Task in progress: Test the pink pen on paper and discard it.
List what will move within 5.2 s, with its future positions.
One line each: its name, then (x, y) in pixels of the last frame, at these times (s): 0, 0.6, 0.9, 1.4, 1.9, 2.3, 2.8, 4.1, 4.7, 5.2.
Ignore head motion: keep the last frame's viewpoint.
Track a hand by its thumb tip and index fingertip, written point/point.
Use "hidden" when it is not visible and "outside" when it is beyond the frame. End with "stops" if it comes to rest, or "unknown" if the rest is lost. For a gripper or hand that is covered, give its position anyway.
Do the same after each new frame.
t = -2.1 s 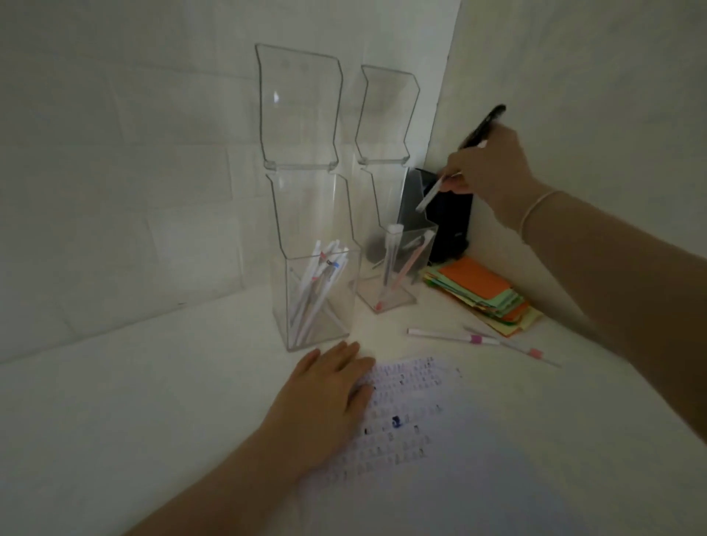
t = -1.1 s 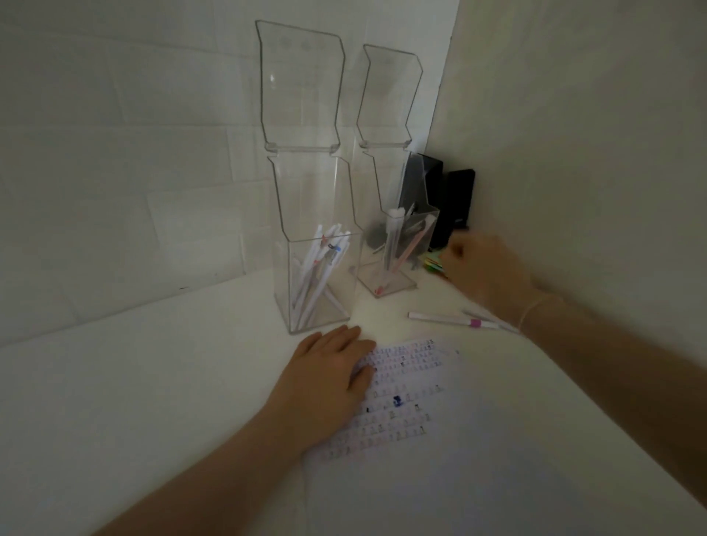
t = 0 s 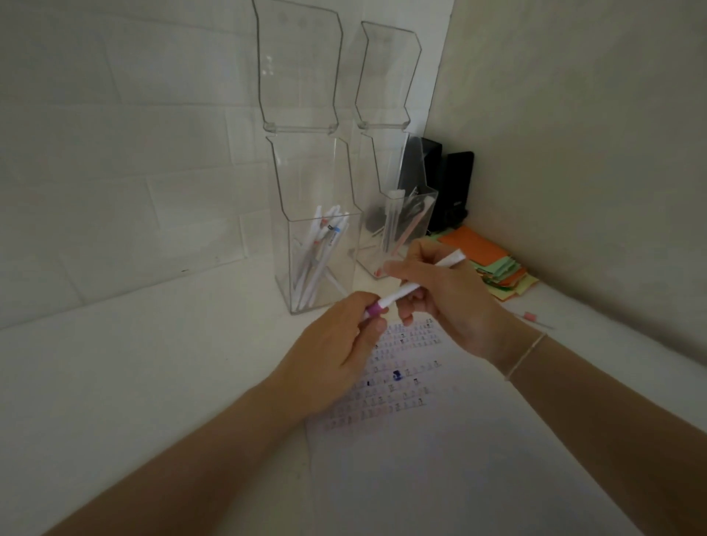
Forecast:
white pen with pink band: (411, 286) (424, 303) (463, 287) (476, 350) (474, 342) (474, 341) (481, 344) (430, 346) (407, 352) outside
cap of pink pen: (363, 317) (363, 334) (346, 319) hidden hidden hidden hidden (376, 341) (363, 335) outside
left hand: (385, 316)/(387, 312) (399, 318)/(415, 316) (381, 310)/(368, 304) (382, 343)/(348, 342) (382, 347)/(348, 342) (383, 347)/(347, 342) (369, 331)/(372, 338) (394, 338)/(408, 353) (394, 325)/(379, 349) (655, 471)/(648, 450)
right hand: (384, 269)/(417, 278) (384, 296)/(387, 316) (418, 274)/(419, 285) (427, 340)/(445, 368) (438, 352)/(450, 366) (438, 352)/(448, 366) (432, 340)/(448, 364) (460, 311)/(448, 336) (407, 336)/(416, 356) outside

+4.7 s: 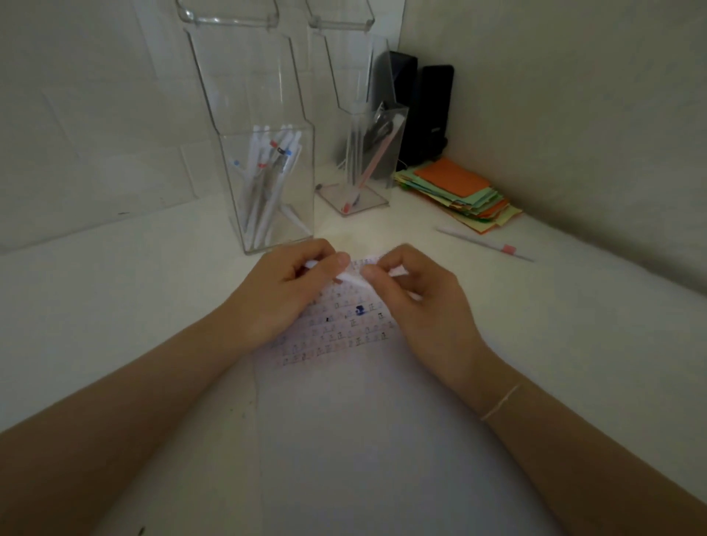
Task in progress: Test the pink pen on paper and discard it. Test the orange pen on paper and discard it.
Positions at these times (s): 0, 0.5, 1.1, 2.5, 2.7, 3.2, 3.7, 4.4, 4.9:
white pen with pink band: (367, 283) outside outside hidden hidden hidden hidden hidden hidden
white pen with orange band: (484, 244) (484, 244) (484, 244) (435, 151) (412, 197) (425, 218) (437, 212) (492, 247) (437, 276)
cap of pink pen: (316, 266) outside outside hidden hidden hidden hidden hidden hidden
cap of orange pen: (525, 257) (525, 257) (525, 257) hidden (398, 261) (380, 243) (382, 248) hidden hidden
left hand: (351, 253)/(337, 283) (626, 387)/(621, 367) outside (361, 272)/(362, 278) (354, 262)/(367, 264) (393, 232)/(404, 260) (418, 232)/(415, 261) (339, 264)/(339, 276) (371, 293)/(335, 284)
right hand: (364, 264)/(375, 286) outside outside (424, 164)/(434, 159) (408, 164)/(416, 150) (381, 208)/(420, 218) (390, 197)/(408, 214) (419, 239)/(442, 259) (386, 273)/(392, 290)

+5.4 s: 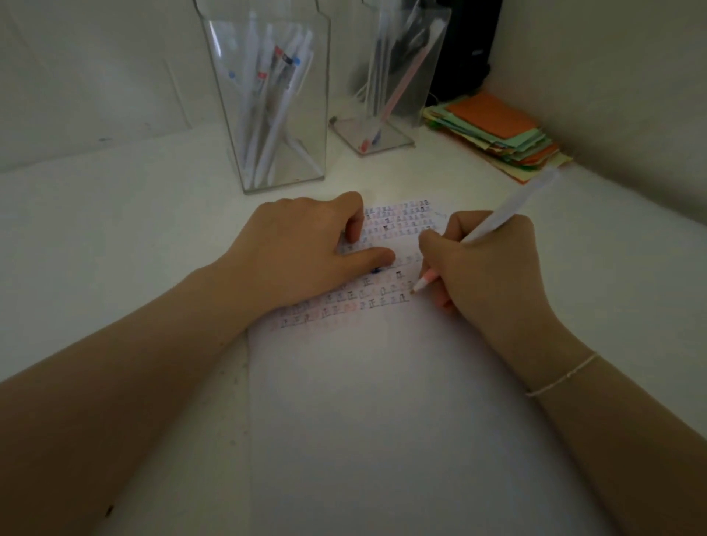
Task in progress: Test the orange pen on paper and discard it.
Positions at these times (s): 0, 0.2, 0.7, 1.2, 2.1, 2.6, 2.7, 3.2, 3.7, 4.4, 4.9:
white pen with orange band: (484, 229) (482, 227) (480, 227) (475, 231) (483, 212) (444, 220) (431, 221) (381, 231) (408, 206) outside outside
cap of orange pen: hidden hidden hidden hidden (372, 216) (362, 212) hidden hidden hidden outside hidden
left hand: (394, 251)/(349, 233) (393, 252)/(350, 233) (395, 251)/(349, 233) (395, 252)/(349, 234) (389, 224)/(386, 210) (392, 211)/(399, 218) (379, 202)/(385, 235) (382, 177)/(328, 242) (389, 151)/(351, 208) outside outside
right hand: (426, 238)/(436, 261) (430, 237)/(445, 260) (429, 239)/(444, 261) (424, 239)/(446, 266) (467, 182)/(473, 204) (423, 194)/(422, 214) (419, 195)/(405, 214) (392, 200)/(398, 232) (423, 187)/(418, 207) outside outside

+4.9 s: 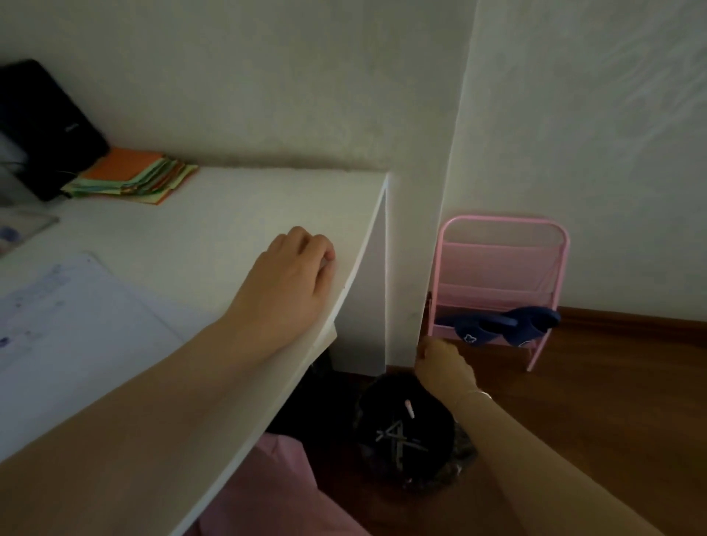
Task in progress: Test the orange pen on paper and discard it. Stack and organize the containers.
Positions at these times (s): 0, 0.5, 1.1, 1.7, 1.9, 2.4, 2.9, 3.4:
left hand: (330, 260)/(325, 258) (192, 228)/(187, 233) outside outside outside outside outside outside
right hand: (423, 360)/(419, 354) (61, 87)/(42, 98) outside outside outside outside outside outside

